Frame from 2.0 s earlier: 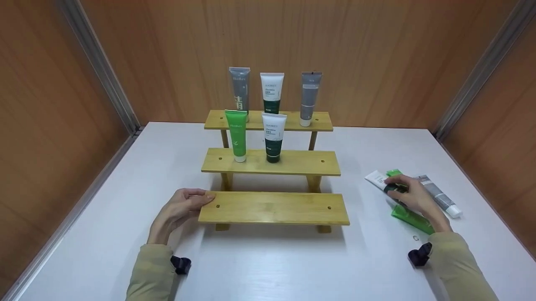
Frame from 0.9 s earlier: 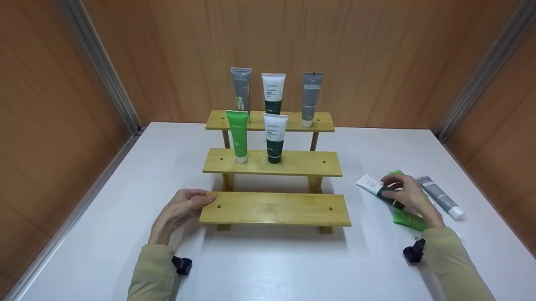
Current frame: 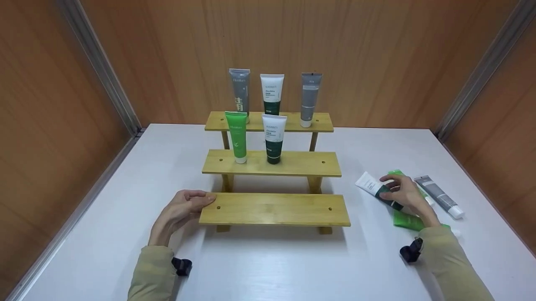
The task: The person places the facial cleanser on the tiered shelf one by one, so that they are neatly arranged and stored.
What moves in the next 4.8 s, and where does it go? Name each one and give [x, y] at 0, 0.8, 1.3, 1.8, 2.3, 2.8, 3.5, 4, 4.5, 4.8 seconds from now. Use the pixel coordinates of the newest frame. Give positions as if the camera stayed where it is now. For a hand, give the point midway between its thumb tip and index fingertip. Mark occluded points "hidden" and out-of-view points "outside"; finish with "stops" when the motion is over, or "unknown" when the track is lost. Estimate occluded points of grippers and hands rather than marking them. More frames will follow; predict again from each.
white and dark green cleanser tube: [379, 191] [375, 180] [369, 174] [364, 169] [368, 165] [369, 162] [358, 150] [343, 144] [330, 146] [330, 147]
right hand: [376, 188] [372, 179] [369, 173] [363, 169] [366, 165] [367, 160] [354, 149] [339, 143] [326, 145] [327, 146]

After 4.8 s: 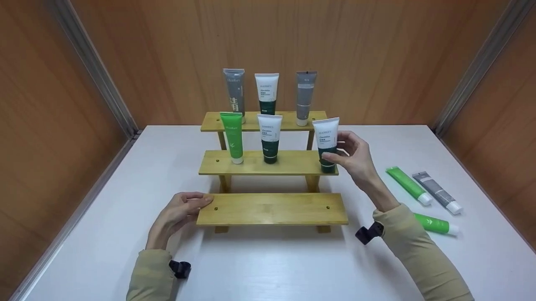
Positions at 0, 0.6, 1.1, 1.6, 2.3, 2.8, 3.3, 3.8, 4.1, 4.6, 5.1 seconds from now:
white and dark green cleanser tube: [327, 145] [326, 146] [323, 145] [325, 146] [318, 145] [308, 141] stops
right hand: [324, 145] [322, 145] [320, 144] [321, 145] [314, 144] [303, 141] [312, 147] [363, 178] [400, 193] [409, 209] [399, 215]

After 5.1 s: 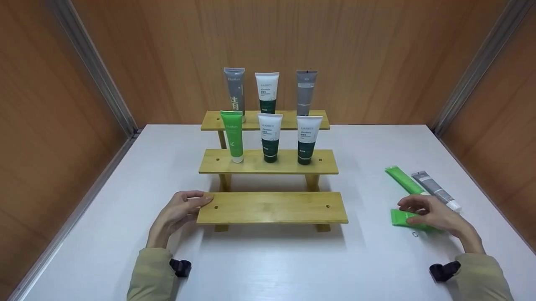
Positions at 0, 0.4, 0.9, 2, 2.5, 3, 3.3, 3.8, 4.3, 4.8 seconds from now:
wide green cleanser tube: [421, 222] [421, 223] [420, 222] [414, 219] [408, 214] [402, 214] [397, 209] [392, 210] [394, 213] [382, 213]
right hand: [398, 214] [394, 215] [390, 211] [386, 205] [384, 198] [378, 197] [375, 191] [369, 196] [393, 215] [383, 218]

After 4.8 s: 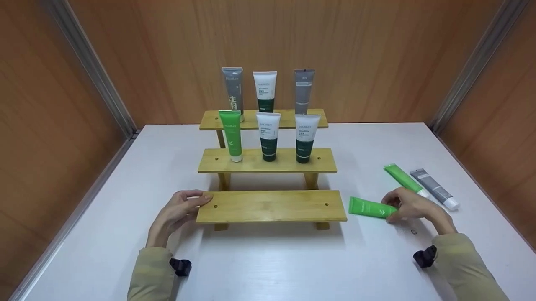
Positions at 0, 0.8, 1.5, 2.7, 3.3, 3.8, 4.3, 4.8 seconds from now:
wide green cleanser tube: [380, 211] [375, 189] [340, 173] [253, 176] [235, 181] [229, 183] stops
right hand: [381, 215] [375, 195] [334, 183] [245, 182] [227, 185] [223, 188] stops

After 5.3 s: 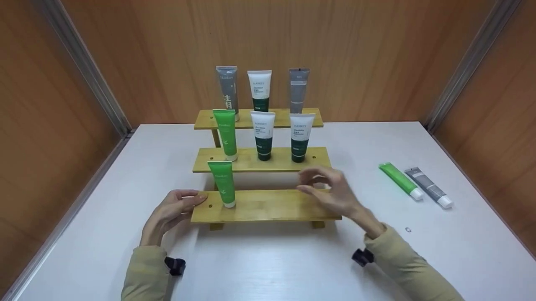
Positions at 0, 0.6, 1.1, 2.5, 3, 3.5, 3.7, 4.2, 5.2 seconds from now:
slim green cleanser tube: [401, 181] [401, 181] [400, 180] [400, 196] [399, 195] [398, 195] [397, 195] [395, 193] [388, 182]
right hand: [295, 182] [382, 176] [390, 183] [394, 191] [390, 194] [391, 194] [390, 194] [388, 192] [384, 178]

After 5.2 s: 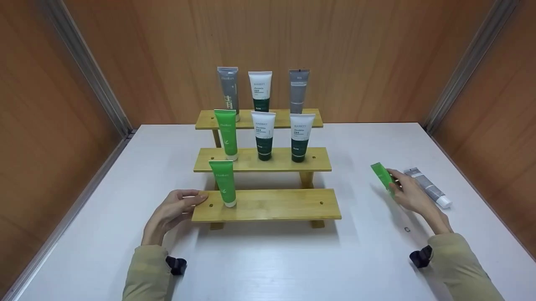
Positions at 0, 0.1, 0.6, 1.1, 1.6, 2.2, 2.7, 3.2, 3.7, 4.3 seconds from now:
slim green cleanser tube: [387, 181] [386, 179] [383, 177] [375, 175] [360, 175] [333, 175] [306, 175] [284, 175] [271, 180] [266, 182]
right hand: [384, 178] [383, 176] [379, 172] [369, 168] [353, 168] [325, 168] [302, 166] [281, 168] [268, 173] [262, 175]

